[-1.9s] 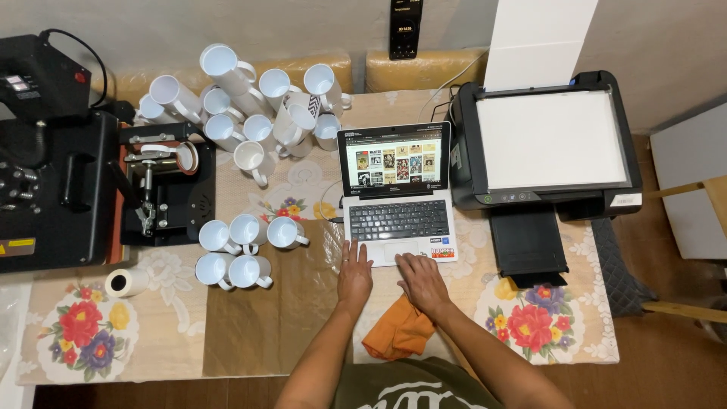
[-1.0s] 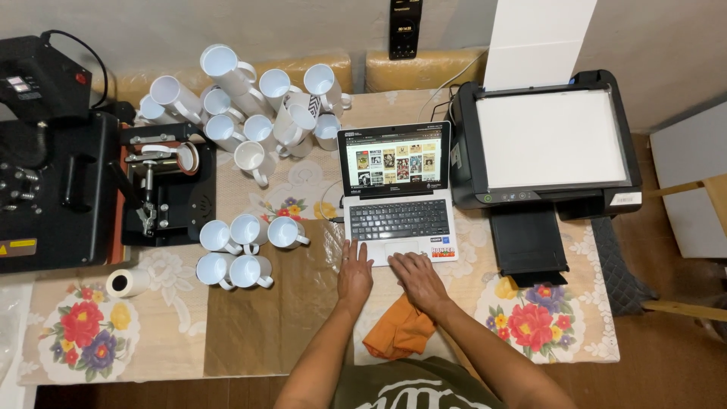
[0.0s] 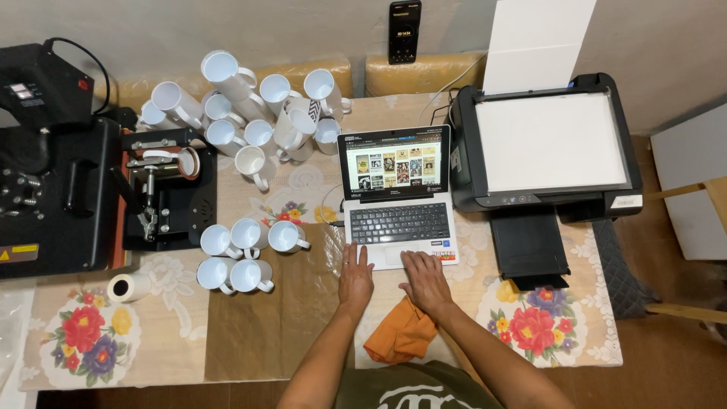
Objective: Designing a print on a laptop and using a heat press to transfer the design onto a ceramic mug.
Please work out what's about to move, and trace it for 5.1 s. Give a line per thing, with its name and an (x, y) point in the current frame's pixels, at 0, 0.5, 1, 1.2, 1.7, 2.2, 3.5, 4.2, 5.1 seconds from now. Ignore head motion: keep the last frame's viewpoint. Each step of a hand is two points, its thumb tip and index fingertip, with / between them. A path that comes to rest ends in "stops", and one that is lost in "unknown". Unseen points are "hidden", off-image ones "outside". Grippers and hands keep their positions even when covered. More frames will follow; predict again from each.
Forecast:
right hand: (399, 284)/(400, 253) (400, 283)/(402, 253) (400, 284)/(392, 258) (399, 284)/(393, 258) (399, 284)/(397, 257) (399, 285)/(387, 261) (399, 283)/(405, 253) stops

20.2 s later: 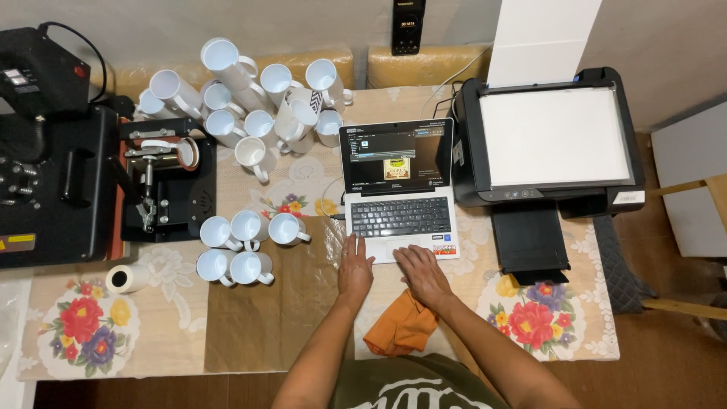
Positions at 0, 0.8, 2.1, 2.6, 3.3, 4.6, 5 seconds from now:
left hand: (373, 259)/(362, 238) (389, 239)/(378, 223) (395, 237)/(382, 222) (394, 239)/(381, 223) (394, 240)/(381, 224) (388, 237)/(370, 219) (376, 235)/(368, 220)
right hand: (400, 278)/(393, 252) (399, 244)/(422, 216) (419, 245)/(434, 227) (419, 245)/(435, 231) (420, 246)/(435, 231) (418, 222)/(437, 199) (418, 220)/(437, 199)

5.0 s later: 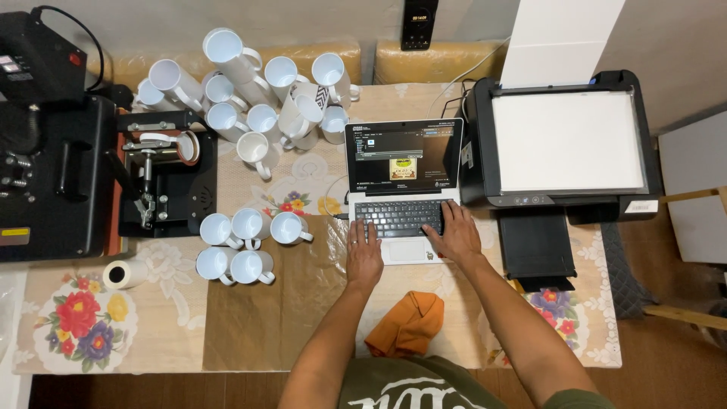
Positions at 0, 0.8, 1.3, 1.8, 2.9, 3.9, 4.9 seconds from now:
left hand: (380, 239)/(371, 223) (380, 242)/(372, 227) (380, 242)/(372, 226) (380, 242)/(372, 226) (405, 239)/(396, 222) (387, 235)/(384, 216) (388, 229)/(386, 218)
right hand: (423, 226)/(443, 204) (423, 226)/(443, 203) (423, 228)/(443, 203) (423, 233)/(443, 205) (400, 248)/(413, 222) (390, 248)/(399, 224) (400, 247)/(413, 223)

